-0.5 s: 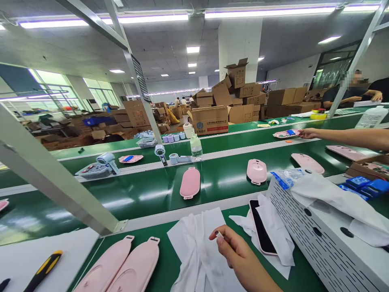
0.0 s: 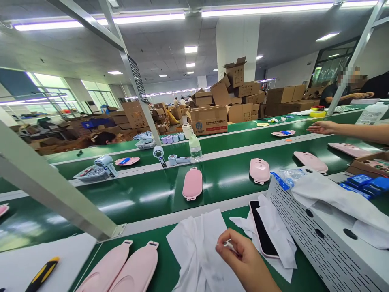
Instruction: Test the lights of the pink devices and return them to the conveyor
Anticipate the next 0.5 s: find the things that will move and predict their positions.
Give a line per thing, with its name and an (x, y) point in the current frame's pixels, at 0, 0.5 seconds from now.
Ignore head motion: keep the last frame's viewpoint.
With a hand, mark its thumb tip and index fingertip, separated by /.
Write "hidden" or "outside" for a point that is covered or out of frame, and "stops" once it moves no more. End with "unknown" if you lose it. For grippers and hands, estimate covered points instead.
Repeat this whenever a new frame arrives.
right hand: (215, 240)/(217, 252) (229, 234)/(225, 221)

